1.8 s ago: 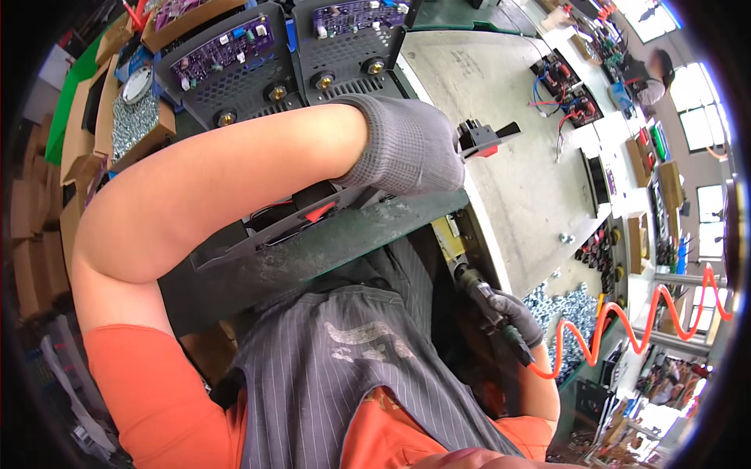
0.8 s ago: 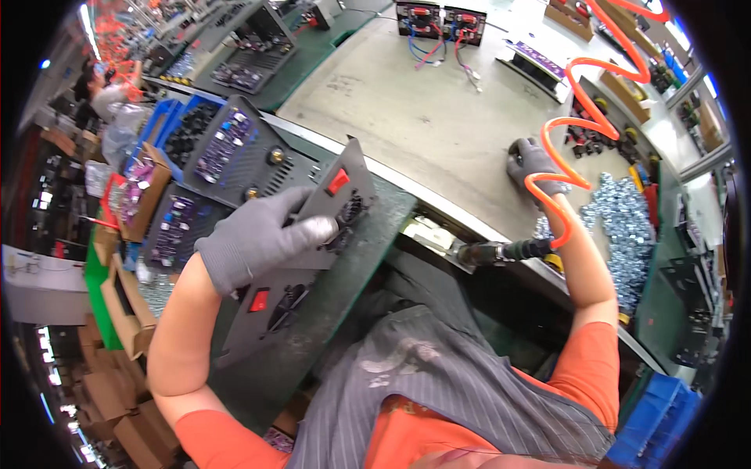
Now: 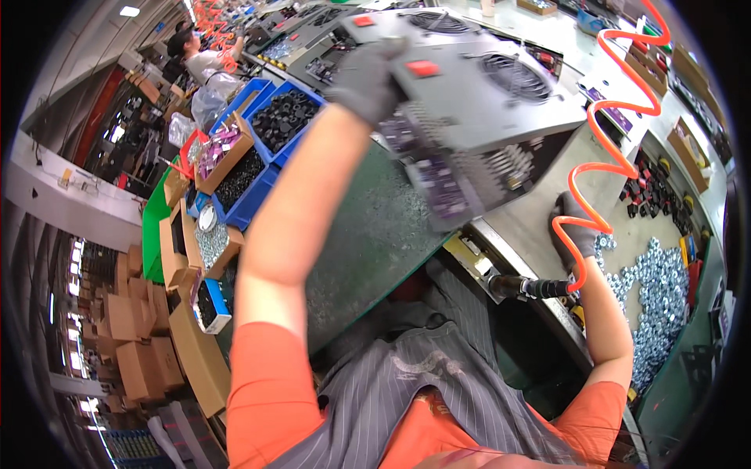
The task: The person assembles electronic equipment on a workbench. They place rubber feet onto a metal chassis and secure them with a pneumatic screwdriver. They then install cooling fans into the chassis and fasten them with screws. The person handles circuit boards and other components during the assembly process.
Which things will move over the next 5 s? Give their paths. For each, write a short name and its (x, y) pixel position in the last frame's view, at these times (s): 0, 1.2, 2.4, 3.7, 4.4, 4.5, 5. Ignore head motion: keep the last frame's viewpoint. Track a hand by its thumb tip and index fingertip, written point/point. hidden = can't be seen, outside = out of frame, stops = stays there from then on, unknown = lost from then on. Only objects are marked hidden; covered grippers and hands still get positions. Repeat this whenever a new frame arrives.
metal chassis with fan and red switch: (405, 41) (513, 106) stops
metal chassis with fan and red switch: (487, 123) (585, 156) stops
pink-sleeved metal connector strip: hidden hidden (190, 150) (434, 171) (506, 123) stops
pink-sleeved metal connector strip: hidden hidden (190, 150) (408, 191) hidden hidden hidden
left hand: (399, 36)/(417, 41) (210, 151)/(204, 144) (195, 150)/(195, 144) (419, 158)/(430, 154) (508, 84)/(501, 84) (514, 96)/(506, 94) (499, 97)/(496, 96)
right hand: (559, 211)/(561, 205) (611, 237)/(608, 238) (624, 252)/(617, 259) (570, 226)/(566, 206) (527, 116)/(532, 104) (526, 116)/(530, 103) (514, 114)/(516, 106)

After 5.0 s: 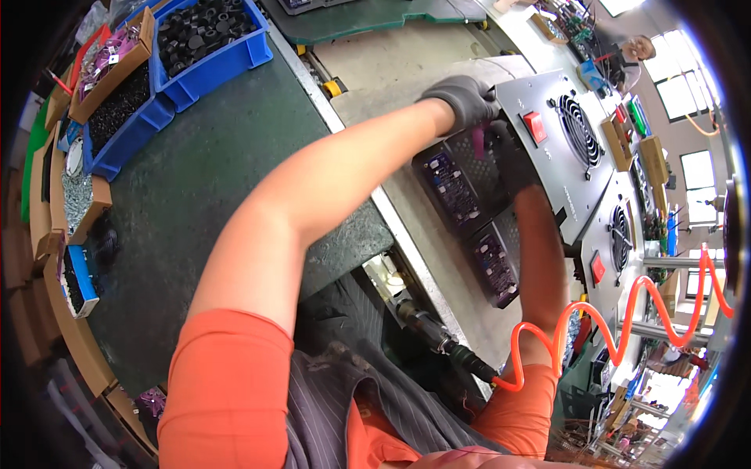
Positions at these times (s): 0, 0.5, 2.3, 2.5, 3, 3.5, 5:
beige conveyor pallet: (434, 229) (434, 229) (434, 229) (434, 229) (434, 229) (434, 229) (446, 151)
left hand: (495, 114)/(486, 106) (288, 93)/(303, 99) (536, 200)/(542, 190) (539, 199)/(542, 190) (274, 137)/(277, 117) (282, 138)/(286, 119) (294, 140)/(297, 119)
right hand: (490, 130)/(494, 122) (482, 139)/(494, 149) (536, 213)/(540, 203) (530, 205)/(537, 195) (514, 216)/(522, 207) (482, 184)/(491, 177) (485, 202)/(480, 229)

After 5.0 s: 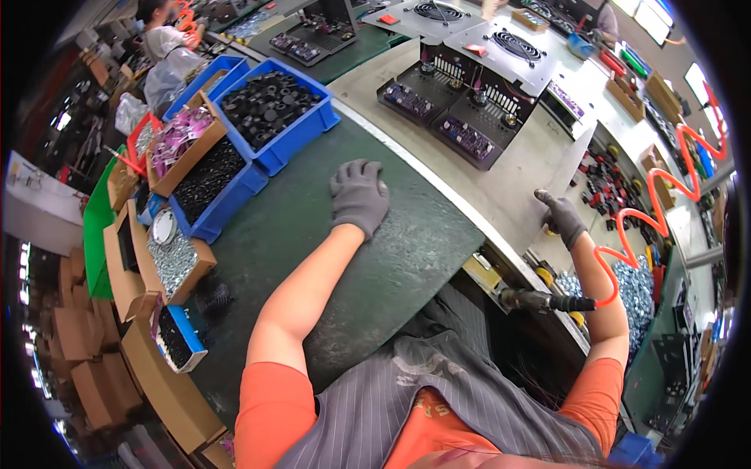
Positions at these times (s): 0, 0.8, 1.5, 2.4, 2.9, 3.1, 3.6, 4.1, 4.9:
beige conveyor pallet: (499, 158) (496, 94) stops
green conveyor pallet: (669, 346) (669, 346) (669, 346) (663, 359) (660, 348) (650, 336) (606, 273) (561, 219) (526, 198)
red and black rocker switches: hidden hidden (568, 191) hidden hidden hidden (533, 228) (583, 303) (579, 253)
left hand: (379, 182)/(377, 166) (359, 182)/(361, 164) (355, 181)/(357, 167) (356, 176)/(358, 162) stops
right hand: (539, 191)/(543, 216) (584, 214)/(585, 208) (565, 197)/(566, 188) (631, 361)/(645, 356) (623, 336)/(634, 329) (603, 296)/(618, 294) (541, 248)/(542, 240) (592, 309)/(592, 295) (622, 274)/(624, 269)

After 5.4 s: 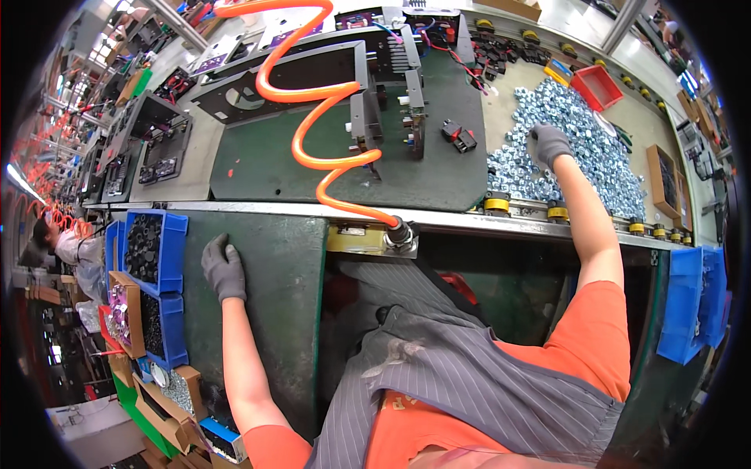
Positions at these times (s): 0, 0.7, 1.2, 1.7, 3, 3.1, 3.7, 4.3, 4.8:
bare metal chassis with round cutout: (293, 88) (293, 88) (293, 88) (293, 88) (276, 105) (267, 121) (245, 163) (251, 317) (278, 335)
bare metal chassis with round cutout: (381, 59) (381, 59) (381, 59) (381, 59) (301, 69) (284, 86) (246, 142) (263, 327) (272, 331)
handful of silver nuts: (534, 138) (534, 128) (528, 117) (456, 98) (455, 99) (454, 99) (457, 87) (446, 115) (446, 115)
left hand: (229, 248)/(223, 237) (229, 248)/(223, 238) (229, 248)/(224, 238) (312, 113)/(313, 107) (326, 142)/(309, 127) (296, 161)/(281, 140) (281, 181)/(249, 162) (338, 374)/(286, 368) (307, 375)/(304, 351)
right hand: (540, 143)/(536, 134) (532, 135)/(528, 129) (528, 126)/(525, 118) (456, 101)/(454, 94) (455, 100)/(453, 92) (455, 100)/(453, 91) (463, 82)/(463, 63) (378, 289)/(351, 291) (353, 288)/(328, 271)

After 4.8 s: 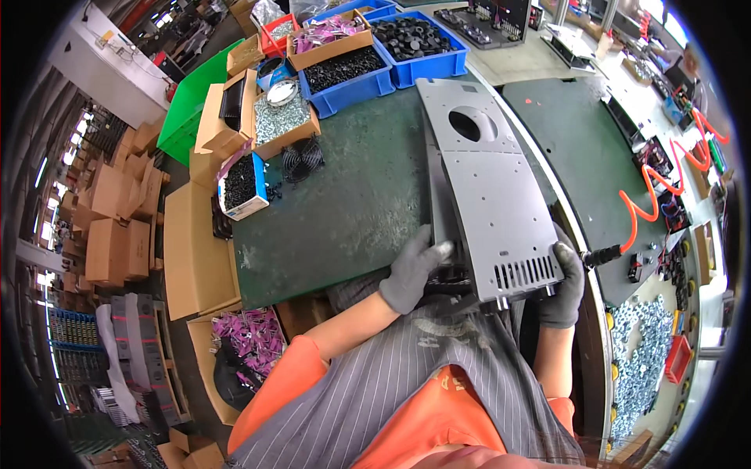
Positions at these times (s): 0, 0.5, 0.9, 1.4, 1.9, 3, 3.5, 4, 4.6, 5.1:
bare metal chassis with round cutout: (444, 199) (401, 180) (399, 187) (404, 181) stops
bare metal chassis with round cutout: (493, 193) (484, 161) (470, 158) (469, 150) stops
handful of black rubber feet: hidden hidden hidden hidden hidden (419, 51) (439, 42) (426, 158) (450, 179) (443, 167)
left hand: (445, 244)/(454, 231) (396, 254)/(393, 233) (412, 293)/(399, 232) (385, 201)/(382, 166) (380, 184)/(382, 161) (378, 186)/(382, 163) (378, 186)/(381, 163) (377, 177)/(380, 159) (447, 204)/(445, 153) (448, 208)/(456, 204)
right hand: (566, 247)/(546, 221) (547, 195)/(537, 183) (521, 186)/(529, 172) (441, 183)/(447, 146) (421, 52)/(440, 32) (417, 53)/(429, 37) (432, 39)/(434, 39) (431, 159)/(428, 157) (453, 208)/(471, 150) (466, 173)/(447, 157)

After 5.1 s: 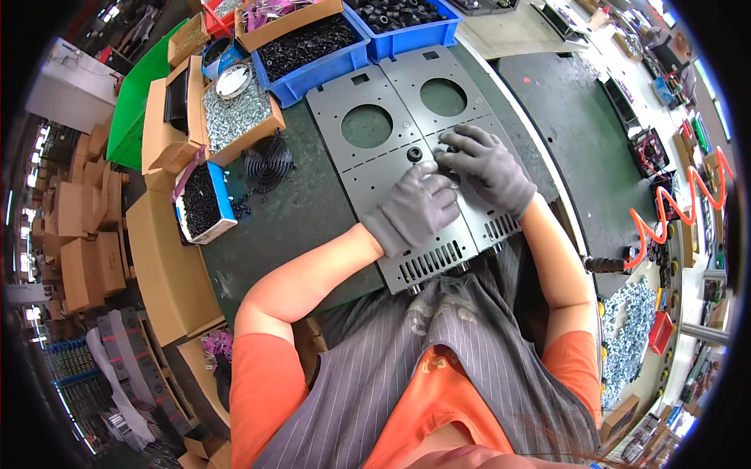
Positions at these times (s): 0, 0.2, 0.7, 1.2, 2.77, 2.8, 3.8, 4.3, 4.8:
handful of black rubber feet: (440, 166) (442, 168) (464, 153) (444, 167) stops
pair of black rubber feet: hidden hidden hidden hidden (429, 25) (430, 37) (485, 184) stops
left hand: (446, 213)/(454, 208) (434, 216)/(441, 207) (455, 161)/(448, 142) (379, 160)/(378, 136) (382, 156)/(381, 147) (380, 156)/(379, 147) (451, 326)/(465, 300) (446, 398)/(449, 380) (260, 112)/(257, 102)
right hand: (465, 172)/(444, 155) (461, 167)/(447, 154) (482, 155)/(478, 135) (450, 76)/(448, 66) (433, 22)/(427, 18) (432, 34)/(425, 29) (500, 182)/(504, 168) (503, 179)/(507, 167) (570, 240)/(555, 231)

